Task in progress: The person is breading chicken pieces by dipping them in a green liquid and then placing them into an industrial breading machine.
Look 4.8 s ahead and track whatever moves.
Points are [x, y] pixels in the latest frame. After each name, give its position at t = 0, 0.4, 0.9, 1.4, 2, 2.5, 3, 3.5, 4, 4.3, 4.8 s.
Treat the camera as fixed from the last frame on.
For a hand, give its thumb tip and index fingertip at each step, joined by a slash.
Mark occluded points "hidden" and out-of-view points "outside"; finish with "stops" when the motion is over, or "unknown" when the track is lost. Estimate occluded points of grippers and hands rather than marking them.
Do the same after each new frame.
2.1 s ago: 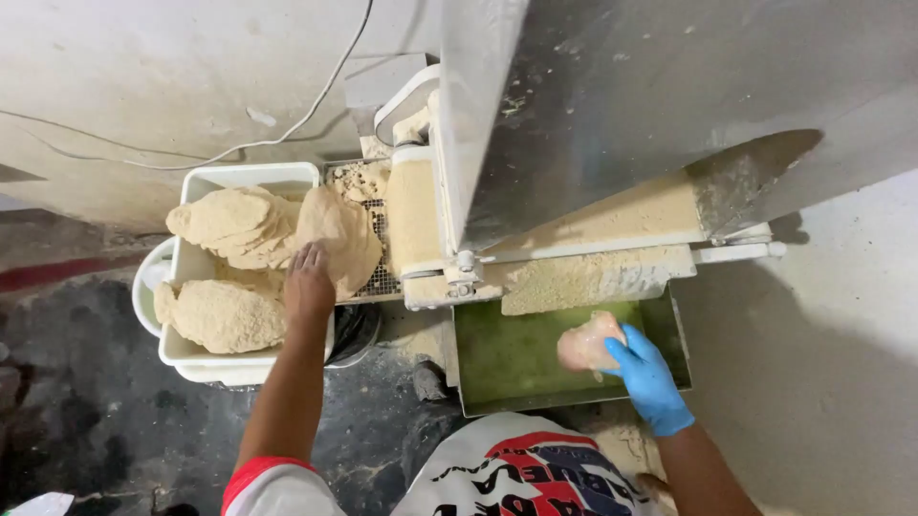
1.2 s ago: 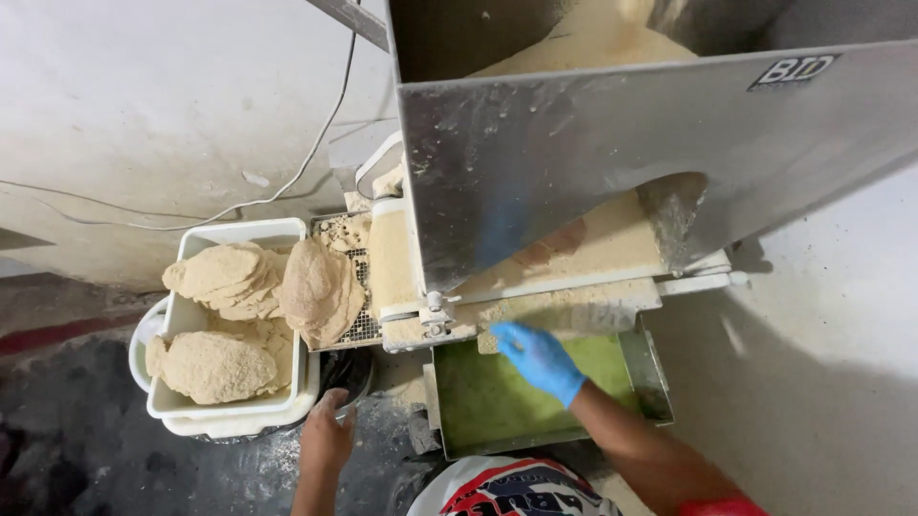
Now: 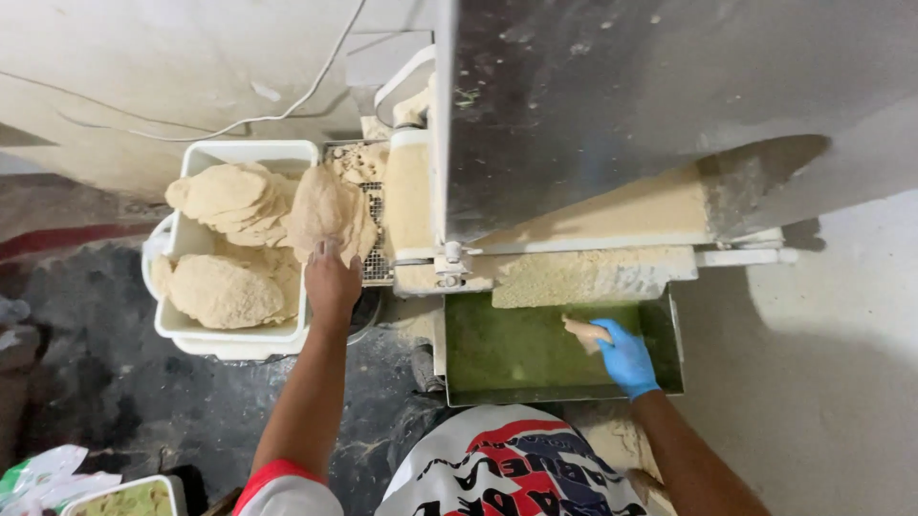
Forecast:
chicken fillet: hidden hidden hidden hidden hidden [402, 174] [368, 195] [460, 311] [522, 161] [519, 179] [516, 201]
chicken fillet: [585, 333] [591, 336] [585, 346] [566, 382] [586, 386] [608, 386] [651, 396] [669, 391] [684, 391] [716, 393] [735, 380]
left hand: [353, 260]/[341, 244] [361, 258]/[350, 242] [392, 237]/[376, 224] [408, 189]/[386, 208] [387, 176]/[380, 171] [384, 143]/[369, 117] [344, 175]/[340, 143] [461, 295]/[454, 276] [577, 153]/[569, 141] [584, 166]/[583, 142] [616, 259]/[599, 223]
right hand: [596, 340]/[590, 323] [590, 325]/[592, 320] [593, 328]/[597, 310] [573, 362]/[581, 347] [589, 359]/[585, 353] [596, 352]/[593, 342] [602, 357]/[594, 350] [595, 354]/[587, 344] [594, 358]/[591, 351] [609, 358]/[599, 348] [624, 344]/[616, 332]

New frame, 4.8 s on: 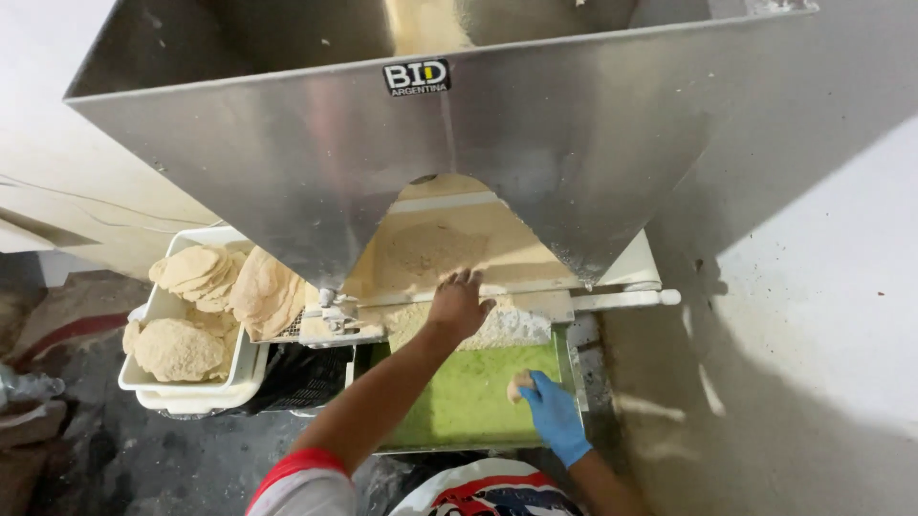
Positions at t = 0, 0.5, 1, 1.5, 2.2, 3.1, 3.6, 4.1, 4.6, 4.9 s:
chicken fillet: [425, 258] [425, 258] hidden hidden hidden [290, 239] [254, 226] [250, 264] [254, 276] [254, 276]
chicken fillet: [521, 386] [428, 349] [347, 229] [294, 235] [294, 235] [294, 235] hidden hidden hidden hidden
chicken fillet: hidden hidden hidden hidden hidden [522, 401] [509, 432] [501, 429] [506, 416] [507, 417]
left hand: [492, 300]/[479, 270] [386, 392]/[388, 382] [345, 397]/[347, 389] [298, 311]/[290, 304] [315, 259]/[314, 252] [278, 217]/[275, 215] [231, 200]/[228, 199] [245, 291]/[257, 282] [328, 244]/[326, 257] [315, 250]/[310, 253]
right hand: [524, 386]/[522, 376] [506, 346]/[511, 355] [468, 241]/[470, 220] [478, 394]/[498, 373] [532, 388]/[539, 371] [517, 408]/[513, 387] [507, 432]/[518, 428] [477, 429]/[513, 433] [486, 421]/[511, 408] [498, 416]/[506, 416]

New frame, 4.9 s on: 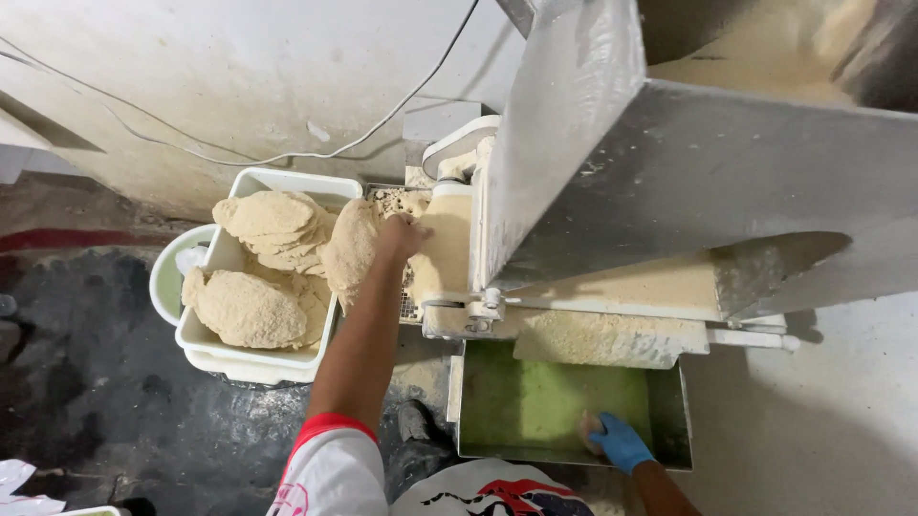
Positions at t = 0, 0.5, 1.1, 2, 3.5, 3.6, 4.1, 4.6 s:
chicken fillet: hidden [456, 215] [504, 263] [713, 303] hidden hidden hidden hidden
chicken fillet: [590, 430] [578, 440] [591, 441] [620, 425] [675, 239] [653, 249] [653, 249] hidden
left hand: [431, 230]/[419, 231] [430, 194]/[423, 183] [418, 204]/[416, 202] [640, 257]/[625, 239] [444, 403]/[435, 391] [446, 407]/[438, 394] [437, 280]/[416, 267] [432, 233]/[408, 225]
right hand: [586, 429]/[590, 429] [569, 441]/[578, 436] [579, 439]/[588, 437] [588, 417]/[593, 423] [654, 243]/[643, 221] [607, 254]/[596, 256] [565, 398]/[579, 376] [589, 423]/[591, 421]

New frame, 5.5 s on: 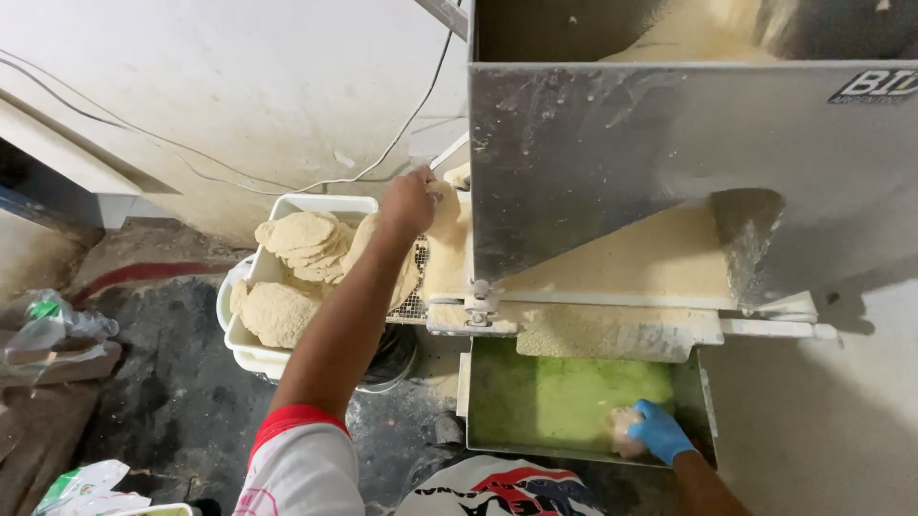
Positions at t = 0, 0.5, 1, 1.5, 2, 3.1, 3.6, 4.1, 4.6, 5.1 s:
chicken fillet: [443, 209] [390, 192] [370, 241] [373, 251] stops
chicken fillet: hidden hidden hidden hidden [435, 221] [438, 308] [611, 279] [579, 241] hidden hidden
chicken fillet: [627, 430] [615, 445] [601, 436] [591, 439] [598, 438] [614, 412] [610, 409] [622, 406] [641, 379] [634, 361]
left hand: [439, 193]/[435, 190] [358, 163]/[376, 161] [355, 270]/[372, 251] [464, 221]/[453, 236] [443, 218]/[437, 225] [416, 294]/[410, 301] [578, 261]/[568, 249] [585, 258]/[579, 242] [512, 378]/[508, 364] [474, 387]/[472, 372]
right hand: [629, 432]/[641, 421] [614, 438]/[626, 441] [604, 448]/[604, 417] [571, 433]/[591, 446] [590, 449]/[598, 444] [615, 408]/[619, 396] [611, 405]/[614, 393] [621, 409]/[621, 396] [654, 383]/[653, 378] [654, 364]/[638, 349]

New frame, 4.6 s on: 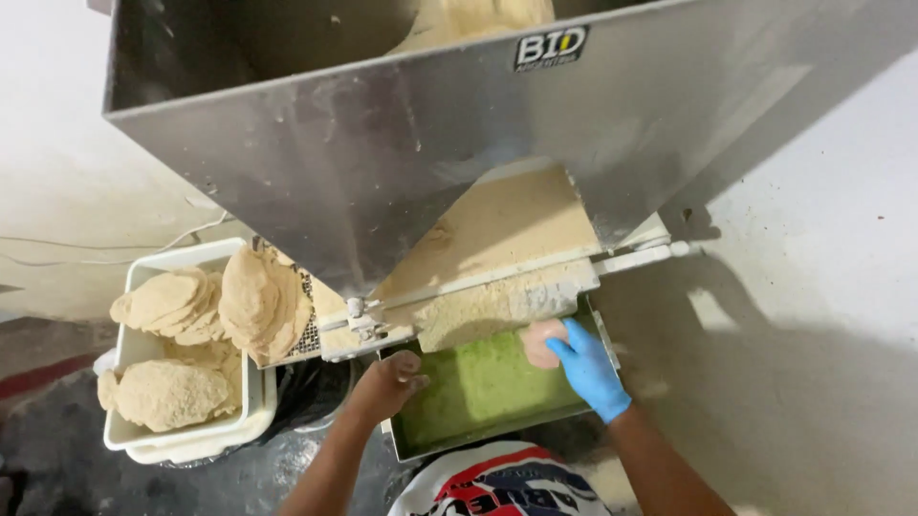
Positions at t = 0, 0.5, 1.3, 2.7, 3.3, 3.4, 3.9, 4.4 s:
chicken fillet: hidden hidden hidden [277, 246] [242, 280] [244, 294] stops
chicken fillet: [542, 343] [527, 330] hidden hidden hidden hidden hidden hidden
left hand: [425, 381]/[419, 368] [391, 402]/[388, 387] [347, 261]/[338, 252] [266, 234]/[268, 231] [251, 307]/[259, 285] [263, 301]/[271, 276] [343, 264]/[324, 260] [318, 254]/[311, 257]
right hand: [554, 343]/[553, 337] [545, 328]/[529, 318] [442, 287]/[439, 268] [508, 399]/[507, 400] [508, 416]/[515, 410] [512, 415]/[514, 412] [474, 420]/[505, 415] [501, 410]/[505, 405]

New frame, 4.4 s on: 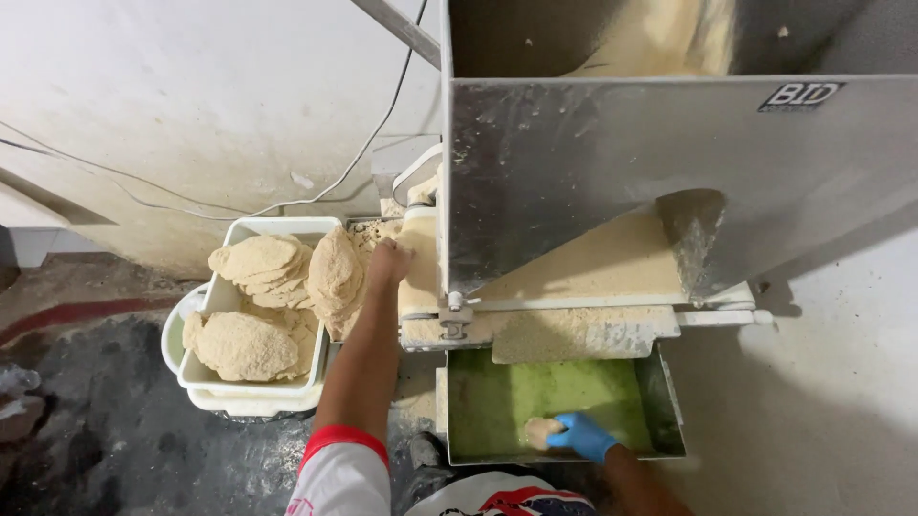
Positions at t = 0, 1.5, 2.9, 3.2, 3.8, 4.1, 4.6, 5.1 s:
chicken fillet: hidden [396, 197] [571, 257] hidden hidden hidden hidden hidden
chicken fillet: [541, 431] [564, 437] [583, 424] [603, 409] [633, 343] [617, 333] [597, 288] [564, 254]
left hand: [408, 250]/[399, 252] [379, 176]/[383, 177] [556, 242]/[572, 244] [503, 293]/[513, 267] [446, 394]/[450, 387] [446, 396]/[453, 387] [416, 335]/[420, 330] [423, 262]/[406, 259]
right hand: [547, 441]/[550, 437] [554, 428]/[551, 435] [567, 417]/[566, 418] [582, 401]/[573, 395] [639, 341]/[626, 333] [633, 339]/[629, 329] [635, 272]/[641, 262] [517, 377]/[513, 370]

